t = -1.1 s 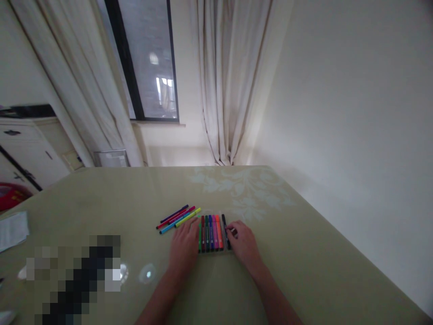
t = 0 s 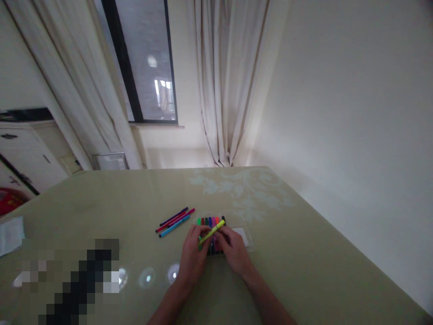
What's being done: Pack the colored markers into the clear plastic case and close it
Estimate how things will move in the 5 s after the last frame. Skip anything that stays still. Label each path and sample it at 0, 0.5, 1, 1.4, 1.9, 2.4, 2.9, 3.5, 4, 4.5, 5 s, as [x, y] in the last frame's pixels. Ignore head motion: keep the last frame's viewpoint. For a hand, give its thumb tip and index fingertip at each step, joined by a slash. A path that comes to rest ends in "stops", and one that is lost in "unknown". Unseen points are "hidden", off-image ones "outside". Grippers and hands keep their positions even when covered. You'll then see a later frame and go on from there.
yellow marker: [212, 232] [215, 231] [218, 228] [220, 227] [229, 231] [230, 234] stops
light blue marker: [174, 227] [174, 227] [174, 227] [174, 227] [174, 227] [174, 227] [181, 229] [193, 238] [193, 237] [200, 224] [216, 230]
left hand: [210, 234]/[210, 231] [213, 237]/[215, 230] [214, 236]/[218, 229] [218, 242]/[220, 229] [223, 255]/[233, 247] [222, 255]/[234, 250] [177, 232]/[177, 230] [188, 232]/[190, 228] [190, 232]/[192, 228] [198, 227]/[199, 220] [215, 235]/[213, 230]
right hand: [215, 232]/[210, 232] [218, 228]/[215, 227] [218, 229]/[215, 227] [223, 225]/[218, 223] [230, 228]/[227, 224] [230, 231]/[229, 235] [229, 227]/[226, 230] [219, 234]/[216, 236] [224, 236]/[219, 236] [220, 231]/[217, 236] [217, 230]/[213, 227]

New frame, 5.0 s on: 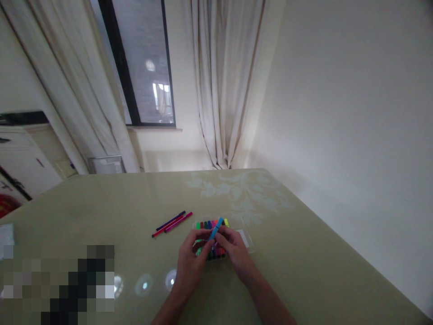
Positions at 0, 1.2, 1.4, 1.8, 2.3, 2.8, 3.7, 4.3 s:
light blue marker: [214, 233] [231, 226] [233, 233] [229, 238] stops
left hand: [213, 239]/[211, 233] [224, 260]/[225, 241] [222, 262]/[222, 241] [216, 259]/[230, 250] [185, 234]/[189, 225] [176, 234]/[177, 231] [175, 232]/[179, 228] [180, 228]/[182, 226]
right hand: [215, 233]/[211, 231] [231, 222]/[228, 220] [230, 226]/[229, 225] [229, 234]/[228, 237] [229, 234]/[229, 240] stops

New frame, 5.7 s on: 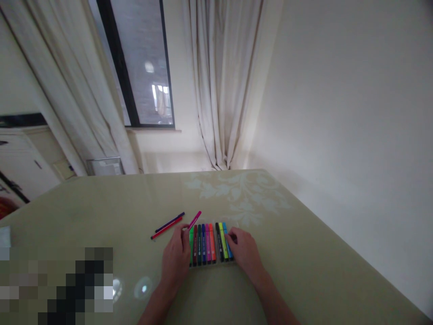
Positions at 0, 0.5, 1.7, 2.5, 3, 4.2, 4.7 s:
magenta marker: [192, 224] [219, 235] [232, 231] [232, 236] stops
left hand: [187, 230]/[189, 227] [209, 247]/[216, 237] [219, 260]/[228, 248] [218, 260]/[229, 247] [220, 266]/[232, 250] [225, 268]/[237, 253] [225, 269]/[238, 255]
right hand: [228, 235]/[228, 241] [222, 233]/[219, 235] [230, 221]/[228, 223] [230, 226]/[229, 227] [230, 230]/[229, 231] [231, 234]/[228, 233] [232, 235]/[230, 238]

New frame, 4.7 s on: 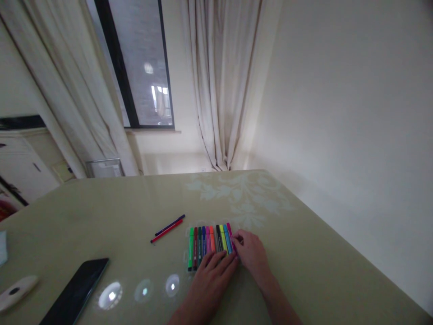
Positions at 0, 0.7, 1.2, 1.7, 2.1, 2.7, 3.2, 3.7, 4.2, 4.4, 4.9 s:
red marker: [167, 231] [171, 229] [174, 237] [215, 239] [223, 236] [236, 233] [235, 233] [239, 237] [234, 240] [238, 237] [240, 238]
left hand: [227, 274]/[240, 259] [169, 240]/[171, 229] [168, 243]/[174, 234] [205, 248]/[214, 235] [215, 254]/[222, 240] [228, 270]/[236, 259] [227, 270]/[236, 259] [226, 269]/[236, 259] [220, 265]/[231, 257] stops
right hand: [234, 238]/[233, 241] [233, 238]/[232, 243] [232, 237]/[231, 242] [224, 232]/[221, 240] [225, 229]/[221, 236] [234, 223]/[232, 231] [234, 225]/[231, 231] [235, 226]/[232, 229] [233, 230]/[231, 227] [236, 226]/[233, 224] [235, 225]/[230, 225]

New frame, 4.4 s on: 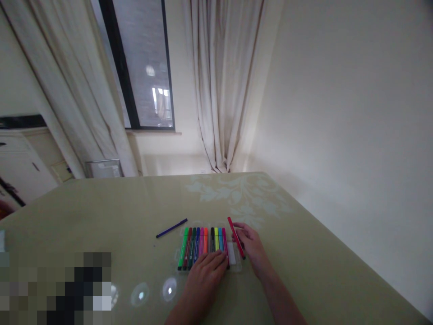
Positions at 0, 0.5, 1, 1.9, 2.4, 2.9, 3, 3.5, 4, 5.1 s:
red marker: [237, 237] [239, 238] [230, 243] [231, 243] [236, 245] stops
dark blue marker: [172, 227] [172, 227] [172, 227] [172, 229] [215, 237] [223, 237] [233, 234] [234, 244] stops
left hand: [219, 268]/[230, 260] [218, 266]/[231, 256] [220, 267]/[234, 256] [163, 234]/[165, 235] [213, 247]/[211, 246] [214, 257]/[218, 247] [221, 265]/[226, 247] [225, 280]/[236, 258] [225, 276]/[236, 256] [230, 273]/[237, 262]
right hand: [235, 227]/[231, 225] [234, 226]/[229, 226] [229, 235]/[227, 233] [227, 233]/[224, 235] [220, 233]/[214, 234] [227, 229]/[222, 223] [234, 226]/[229, 224] [233, 236]/[230, 231] [232, 239]/[232, 241] [231, 239]/[227, 244]

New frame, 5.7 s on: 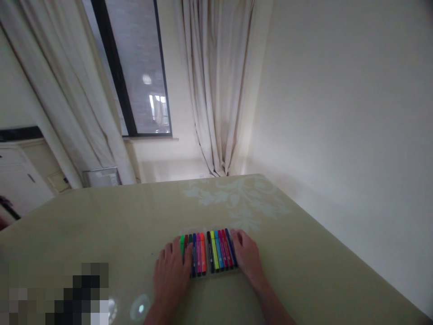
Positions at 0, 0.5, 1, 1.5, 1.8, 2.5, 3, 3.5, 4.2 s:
clear plastic marker case: [207, 254] [203, 238] [205, 241] [204, 241] [212, 250] [219, 248] [224, 243] [263, 217] [264, 220]
right hand: [234, 230]/[231, 239] [213, 245]/[207, 234] [208, 259]/[198, 244] [208, 256]/[199, 242] [225, 241]/[218, 229] [231, 236]/[227, 226] [215, 256]/[213, 239] [261, 226]/[255, 215] [242, 233]/[246, 241]

